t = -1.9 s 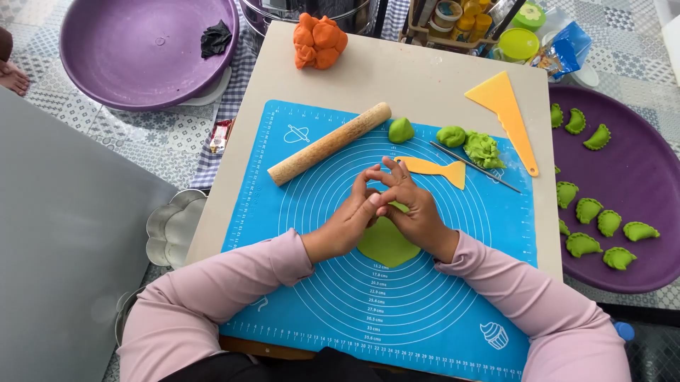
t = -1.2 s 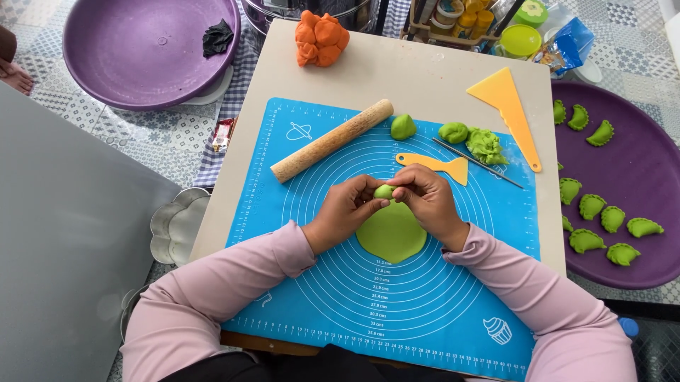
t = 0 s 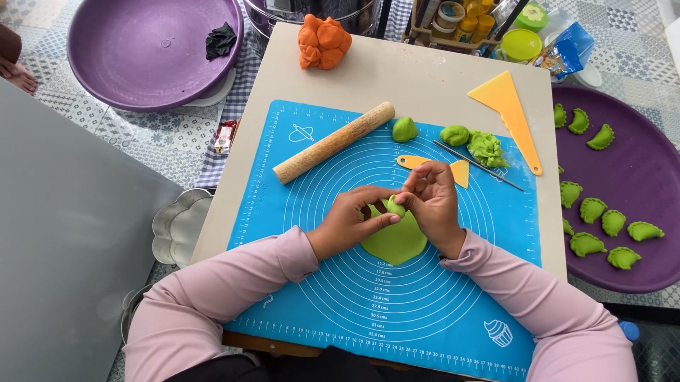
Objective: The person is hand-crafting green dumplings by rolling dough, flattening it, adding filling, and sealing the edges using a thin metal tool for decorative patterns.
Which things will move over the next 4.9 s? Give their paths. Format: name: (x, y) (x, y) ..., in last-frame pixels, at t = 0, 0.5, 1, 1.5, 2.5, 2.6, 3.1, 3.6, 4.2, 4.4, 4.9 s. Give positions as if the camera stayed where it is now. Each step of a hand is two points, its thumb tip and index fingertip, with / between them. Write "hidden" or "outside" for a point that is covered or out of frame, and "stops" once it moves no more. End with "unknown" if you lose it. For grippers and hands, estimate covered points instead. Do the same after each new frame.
small green dough filling ball: (394, 206) (380, 195) (384, 201) (385, 203) (385, 206) (386, 207) (381, 203) (388, 216) (387, 224) (386, 217) (385, 211)
left hand: (399, 218)/(400, 192) (384, 193)/(385, 197) (390, 206)/(396, 201) (387, 201)/(398, 195) (392, 214)/(398, 184) (394, 215)/(399, 183) (379, 199)/(396, 189) (399, 229)/(409, 201) (386, 222)/(399, 224) (382, 212)/(400, 215) (381, 199)/(400, 199)
right hand: (397, 193)/(416, 171) (390, 222)/(385, 185) (385, 212)/(384, 192) (386, 202)/(380, 188) (391, 209)/(387, 202) (396, 209)/(389, 204) (379, 212)/(382, 179) (396, 220)/(375, 188) (398, 236)/(365, 197) (383, 226)/(369, 184) (392, 210)/(380, 177)

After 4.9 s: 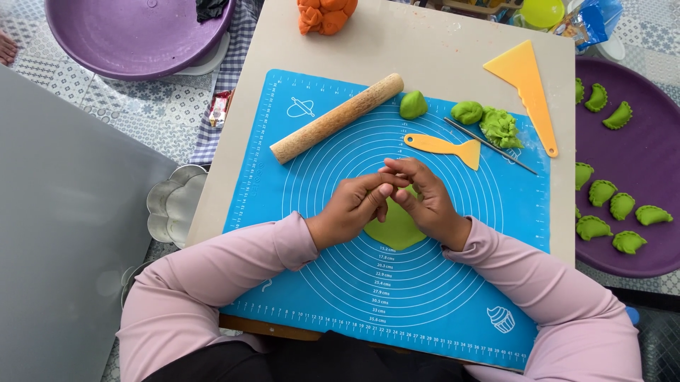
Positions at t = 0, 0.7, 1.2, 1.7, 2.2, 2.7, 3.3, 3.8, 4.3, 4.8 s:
small green dough filling ball: (391, 195) (389, 186) (390, 191) (391, 188) (387, 193) (379, 178) (390, 211) (402, 197) (391, 191) (397, 208)
left hand: (387, 182)/(408, 182) (383, 178)/(391, 142) (399, 191)/(397, 196) (402, 192)/(401, 186) (410, 202)/(403, 199) (395, 182)/(399, 180) (407, 220)/(409, 209) (403, 204)/(416, 182) (398, 193)/(393, 196) (408, 212)/(397, 234)
right hand: (399, 194)/(387, 158) (382, 197)/(384, 171) (381, 204)/(380, 171) (380, 202)/(387, 167) (383, 200)/(379, 179) (385, 184)/(384, 163) (379, 219)/(375, 201) (395, 214)/(388, 185) (380, 210)/(389, 161) (386, 231)/(384, 188)

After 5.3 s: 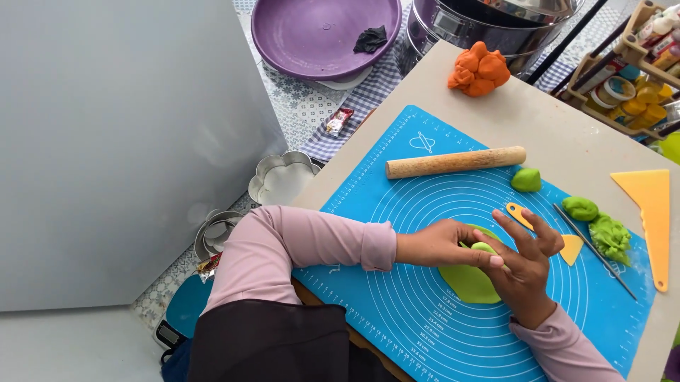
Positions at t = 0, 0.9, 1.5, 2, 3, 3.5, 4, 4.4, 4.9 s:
small green dough filling ball: (483, 251) (484, 248) (485, 252) (485, 246) (486, 251) (501, 235) (484, 260) stops
left hand: (497, 260)/(497, 262) (504, 261)/(494, 262) (503, 259)/(497, 265) (497, 253)/(491, 256) (499, 264)/(502, 256) (498, 233)/(504, 243) (477, 260)/(483, 249) (467, 265)/(476, 257) (474, 266)/(478, 258)
right hand: (484, 251)/(481, 232) (464, 249)/(475, 228) (469, 251)/(475, 234) (470, 266)/(479, 225) (472, 255)/(476, 232) (483, 239)/(494, 217) (468, 281)/(475, 246) (482, 265)/(492, 262) (481, 266)/(496, 270)

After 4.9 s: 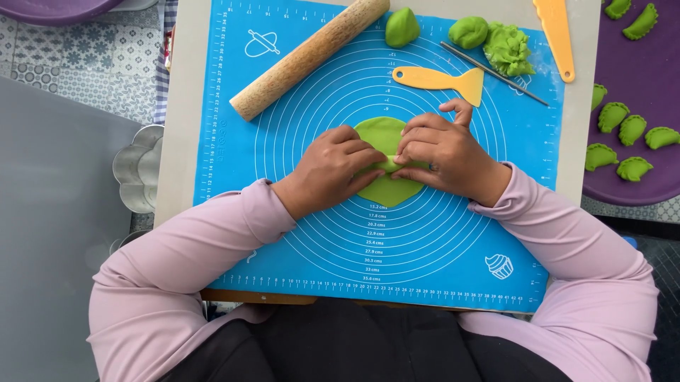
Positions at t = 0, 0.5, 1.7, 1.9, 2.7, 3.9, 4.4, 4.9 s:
flat green dough wrapper: (387, 162) (387, 162) (384, 144) stops
left hand: (383, 171)/(384, 160) (381, 170)/(384, 160) (382, 173)/(387, 163) (376, 159)/(375, 148) (356, 135)/(373, 126) (379, 170)/(372, 120) (383, 196)/(361, 124) (377, 209)/(348, 133)
right hand: (391, 166)/(405, 163) (386, 189)/(396, 159) (388, 185)/(385, 158) (398, 153)/(397, 142) (389, 121)/(388, 122) (401, 186)/(405, 123) (399, 194)/(412, 125) (404, 201)/(419, 131)

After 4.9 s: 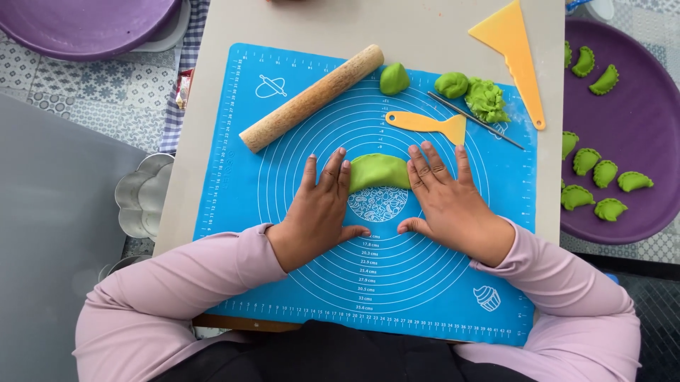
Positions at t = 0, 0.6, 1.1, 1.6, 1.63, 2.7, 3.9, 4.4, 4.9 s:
small yellow plastic scraper: (428, 125) (428, 125) (428, 125) (428, 125) (428, 125) (424, 125) (447, 154) (449, 139) (446, 140)
left hand: (371, 237)/(346, 166) (369, 239)/(343, 180) (370, 256)/(364, 195) (380, 219)/(378, 166) (380, 218)/(378, 162) (379, 215)/(390, 158) (377, 207)/(388, 156) (375, 208)/(386, 154) (375, 208)/(384, 151)
right hand: (396, 230)/(410, 166) (392, 238)/(410, 180) (394, 239)/(411, 189) (393, 201)/(400, 154) (394, 200)/(400, 154) (433, 132)/(421, 110) (437, 150)/(429, 151) (443, 130)/(444, 111) (433, 133)/(435, 106)

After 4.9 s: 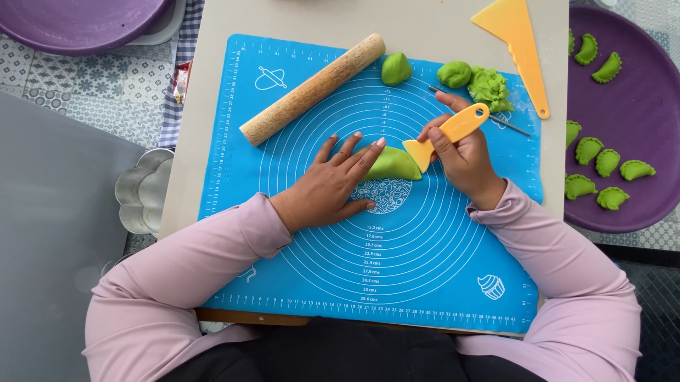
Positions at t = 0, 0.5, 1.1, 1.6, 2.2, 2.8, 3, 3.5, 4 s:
small yellow plastic scraper: (447, 133) (444, 159) (430, 162) (426, 150) (418, 150) (416, 124) (421, 121) (405, 139) (393, 141)
left hand: (376, 203)/(385, 144) (364, 174)/(370, 130) (363, 173)/(368, 131) (363, 173)/(369, 129) (363, 173)/(368, 128) (367, 184)/(374, 129) (367, 182)/(371, 128) (361, 175)/(362, 119) (361, 175)/(363, 120)
right hand: (434, 126)/(436, 98) (428, 149)/(437, 146) (415, 154)/(419, 153) (411, 153)/(413, 132) (399, 149)/(402, 143) (397, 131)/(399, 130) (407, 126)/(406, 125) (393, 146)/(393, 141) (381, 146)/(385, 147)

